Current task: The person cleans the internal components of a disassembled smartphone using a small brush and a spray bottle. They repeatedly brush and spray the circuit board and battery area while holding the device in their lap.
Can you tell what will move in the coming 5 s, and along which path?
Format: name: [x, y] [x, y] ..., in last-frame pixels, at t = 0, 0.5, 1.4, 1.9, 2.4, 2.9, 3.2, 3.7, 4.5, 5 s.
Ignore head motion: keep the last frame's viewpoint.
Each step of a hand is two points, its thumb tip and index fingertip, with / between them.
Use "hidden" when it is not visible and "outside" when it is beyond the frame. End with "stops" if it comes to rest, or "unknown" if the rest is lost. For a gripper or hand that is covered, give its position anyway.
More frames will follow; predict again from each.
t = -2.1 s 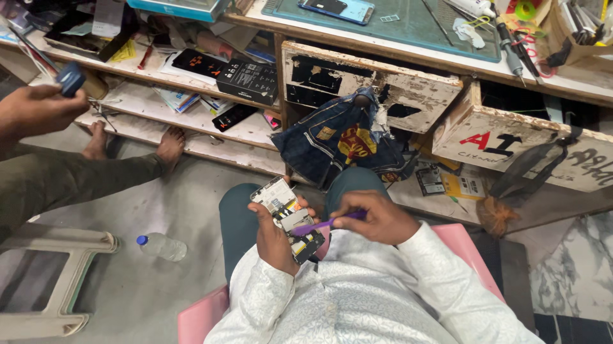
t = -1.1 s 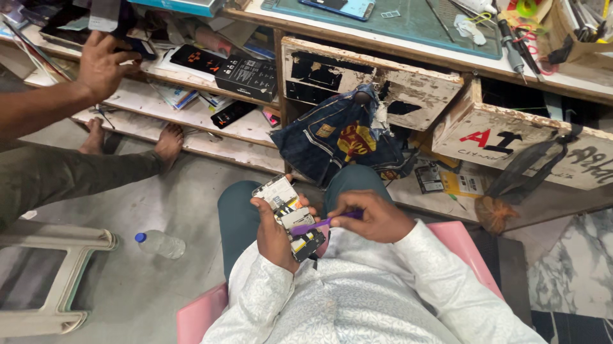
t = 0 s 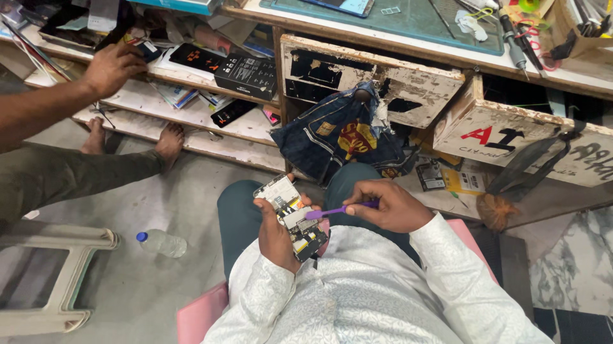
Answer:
opened smartphone: [290, 218] [291, 216] [291, 217] [298, 221] [308, 218] [305, 223] [308, 226] [314, 229] [319, 232] [318, 232]
purple toothbrush: [341, 209] [324, 213] [332, 211] [329, 244] [334, 246] [336, 252] [346, 201] [360, 175] [357, 181] [356, 184]
phone circuit board: [300, 222] [300, 219] [300, 222] [304, 225] [310, 225] [310, 217] [318, 203] [324, 194] [320, 201] [320, 202]
left hand: [252, 200]/[287, 178] [255, 199]/[292, 183] [245, 202]/[288, 180] [254, 199]/[301, 183] [266, 195]/[315, 185] [258, 196]/[312, 186] [260, 197]/[320, 187] [269, 198]/[330, 200] [274, 200]/[335, 212] [275, 199]/[335, 210]
right hand: [342, 216]/[347, 211] [340, 213]/[344, 207] [337, 216]/[340, 207] [321, 250]/[308, 220] [322, 248]/[311, 217] [327, 228]/[326, 214] [333, 201]/[333, 198] [337, 189]/[333, 193] [336, 193]/[334, 195] [335, 194]/[334, 195]

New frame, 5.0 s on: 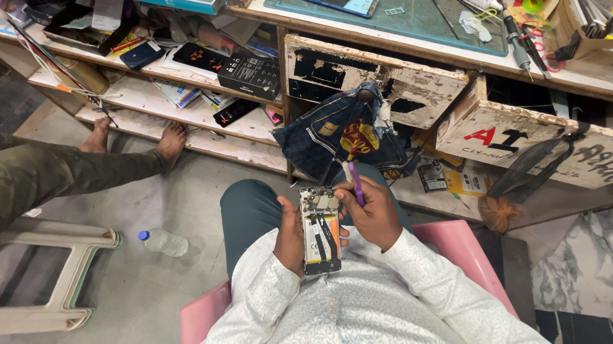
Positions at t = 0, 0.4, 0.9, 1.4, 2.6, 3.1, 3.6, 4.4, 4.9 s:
opened smartphone: [320, 231] [321, 231] [322, 231] [320, 232] [323, 235] [320, 235] [325, 238] [328, 221] [328, 216]
purple toothbrush: [357, 183] [358, 181] [357, 180] [354, 185] [353, 187] [383, 177] [351, 181] [373, 171] [379, 176]
left hand: [277, 198]/[337, 209] [280, 198]/[339, 211] [282, 199]/[338, 208] [280, 199]/[338, 212] [302, 201]/[333, 203] [304, 202]/[329, 204] [303, 203]/[328, 200] [324, 213]/[329, 197] [324, 213]/[328, 195]
right hand: [336, 193]/[335, 194] [338, 194]/[336, 195] [337, 194]/[335, 197] [336, 196]/[330, 192] [336, 205]/[328, 191] [345, 192]/[338, 177] [333, 205]/[327, 197] [340, 196]/[336, 187] [342, 197]/[338, 186]

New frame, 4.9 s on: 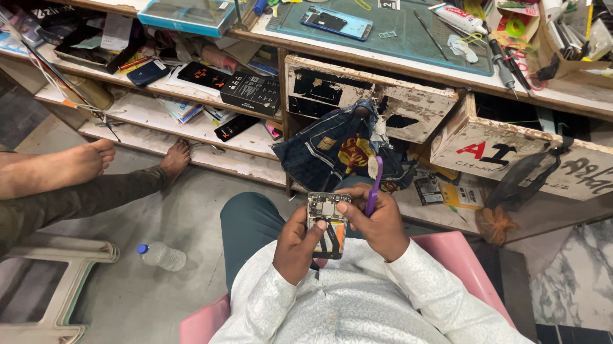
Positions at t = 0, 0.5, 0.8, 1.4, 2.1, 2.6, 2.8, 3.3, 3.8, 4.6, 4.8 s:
purple toothbrush: [375, 187] [375, 188] [372, 189] [363, 193] [363, 193] [369, 192] stops
left hand: [323, 222]/[327, 205] [318, 219]/[324, 207] [318, 220]/[324, 209] [311, 221]/[316, 210] [311, 221]/[318, 210] [311, 221]/[312, 200] [311, 221]/[312, 200] [312, 223]/[312, 202] [313, 221]/[315, 204] stops

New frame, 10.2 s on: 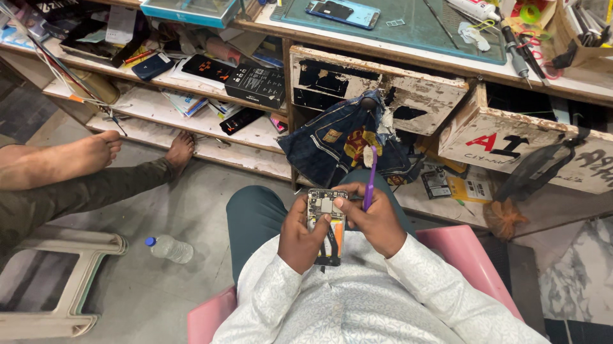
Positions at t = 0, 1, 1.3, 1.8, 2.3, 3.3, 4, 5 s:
opened smartphone: [326, 227] [329, 229] [327, 249] [334, 271] stops
purple toothbrush: [371, 179] [367, 172] [358, 176] [358, 223] [374, 203] [358, 208] [351, 217] [360, 204]
phone circuit board: [327, 204] [328, 201] [342, 221] [357, 252] [360, 255] [357, 251] stops
left hand: [328, 217]/[322, 197] [320, 212]/[314, 183] [323, 215]/[336, 196] [339, 245]/[353, 223] [341, 244]/[355, 223] [341, 242]/[351, 236] [340, 241]/[350, 213] [339, 244]/[353, 223]
right hand: [338, 202]/[333, 194] [338, 198]/[335, 190] [364, 191]/[354, 183] [366, 229]/[365, 219] [374, 216]/[373, 206] [362, 218]/[370, 210] [359, 220]/[370, 212] [367, 213]/[377, 205]

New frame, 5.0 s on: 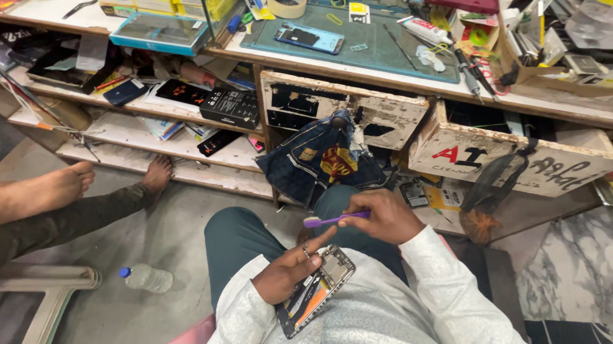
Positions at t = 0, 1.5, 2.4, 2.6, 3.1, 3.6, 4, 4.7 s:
opened smartphone: [315, 290] [316, 291] [318, 293] [318, 293] [315, 279] [314, 277] [309, 259] [309, 238]
purple toothbrush: [337, 220] [331, 230] [335, 242] [347, 218] [427, 119] [484, 72] [497, 76] [497, 76]
phone circuit board: [335, 266] [335, 267] [339, 272] [339, 270] [332, 251] [329, 250] [315, 230] [302, 211]
left hand: [319, 260]/[332, 238] [320, 262]/[330, 232] [324, 263]/[334, 232] [321, 262]/[331, 233] [315, 247]/[326, 221] [311, 247]/[323, 223] [303, 230]/[307, 208] [288, 227]/[278, 194]
right hand: [344, 227]/[353, 219] [343, 234]/[350, 223] [344, 240]/[350, 231] [351, 223]/[354, 214] [434, 146]/[436, 129] [499, 69]/[501, 43] [390, 169]/[388, 158] [310, 236]/[305, 206]

